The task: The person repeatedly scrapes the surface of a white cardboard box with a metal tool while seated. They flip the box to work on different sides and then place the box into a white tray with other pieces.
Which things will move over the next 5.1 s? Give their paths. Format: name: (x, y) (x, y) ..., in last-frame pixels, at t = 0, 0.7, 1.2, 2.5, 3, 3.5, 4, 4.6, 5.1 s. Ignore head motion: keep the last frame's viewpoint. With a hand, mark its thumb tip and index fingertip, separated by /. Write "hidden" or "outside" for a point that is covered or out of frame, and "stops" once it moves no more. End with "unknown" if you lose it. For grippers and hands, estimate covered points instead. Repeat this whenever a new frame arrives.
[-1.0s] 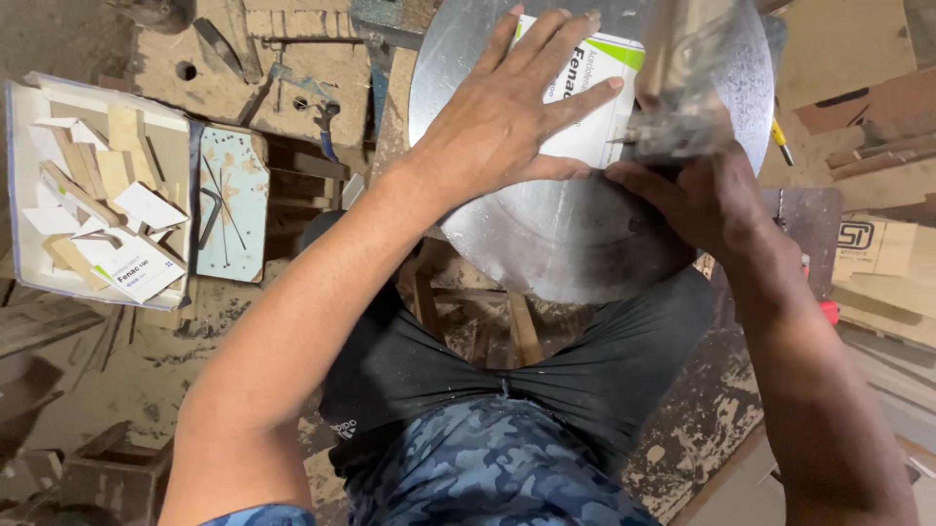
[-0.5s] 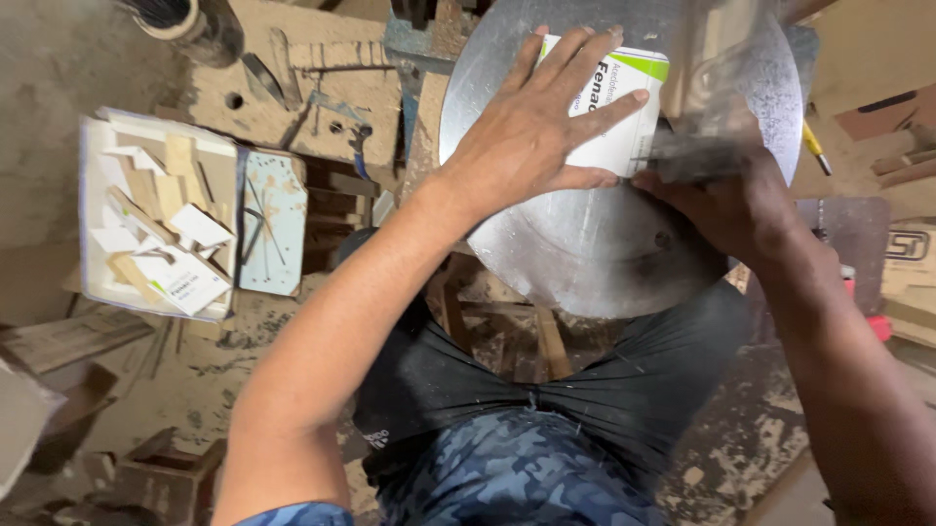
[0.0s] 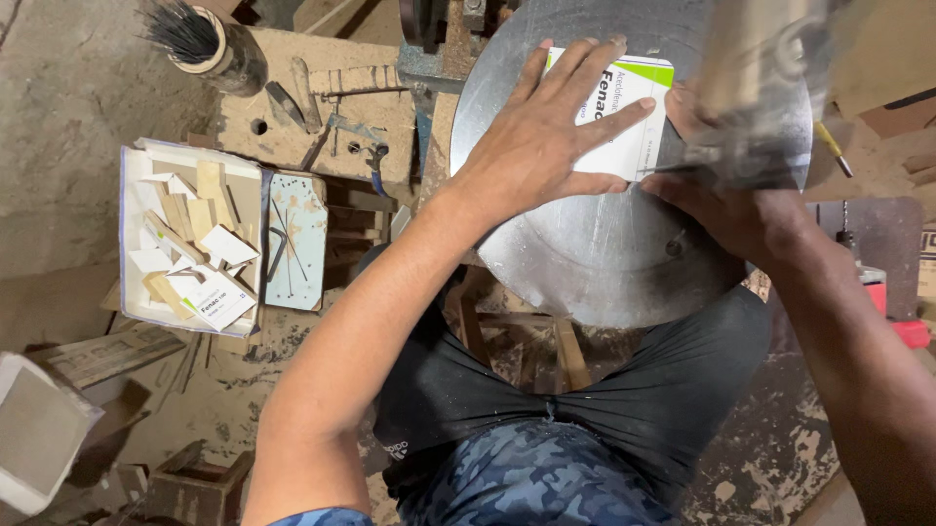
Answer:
white and green Fenac box: (607, 111) (607, 107) (580, 70) hidden (285, 236) (280, 242) (257, 236) (243, 253) (273, 223)
white tray of wood and card pieces: (192, 238) (192, 238) (192, 238) (192, 238) (192, 238) (184, 249) (222, 234) (221, 250) (257, 232)
left hand: (620, 197)/(649, 108) (618, 191)/(652, 108) (629, 151)/(627, 33) (256, 213)/(189, 185) (192, 345)/(207, 344) (190, 313)/(213, 312) (194, 307)/(225, 306) (204, 327)/(217, 323) (260, 310)/(268, 306)
right hand: (650, 188)/(676, 168) (654, 188)/(679, 165) (674, 146)/(683, 100) (553, 341)/(545, 324) (266, 184)/(269, 165) (241, 240)/(256, 211) (223, 152)/(245, 144) (200, 178)/(221, 172) (210, 172)/(228, 168)

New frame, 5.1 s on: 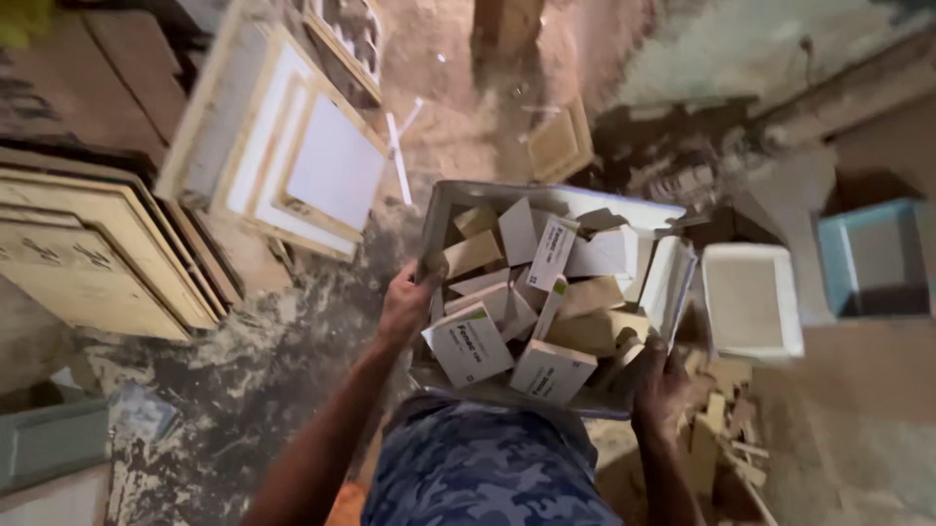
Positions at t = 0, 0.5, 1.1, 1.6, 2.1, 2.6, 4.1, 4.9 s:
white and green Fenac box: (553, 373) (546, 270) (552, 164) (566, 155) (590, 160) (592, 145) (644, 47) outside
white tray of wood and card pieces: (550, 295) (521, 208) (531, 87) (543, 68) (569, 72) (581, 53) outside outside
left hand: (441, 264)/(442, 255) (422, 195)/(427, 194) (421, 74)/(429, 83) (427, 53)/(438, 60) (442, 69)/(447, 72) (473, 9)/(477, 20) outside outside
right hand: (659, 336)/(648, 335) (639, 220)/(635, 212) (659, 121)/(651, 112) (681, 95)/(670, 88) (726, 81)/(718, 66) (724, 90)/(727, 82) outside outside

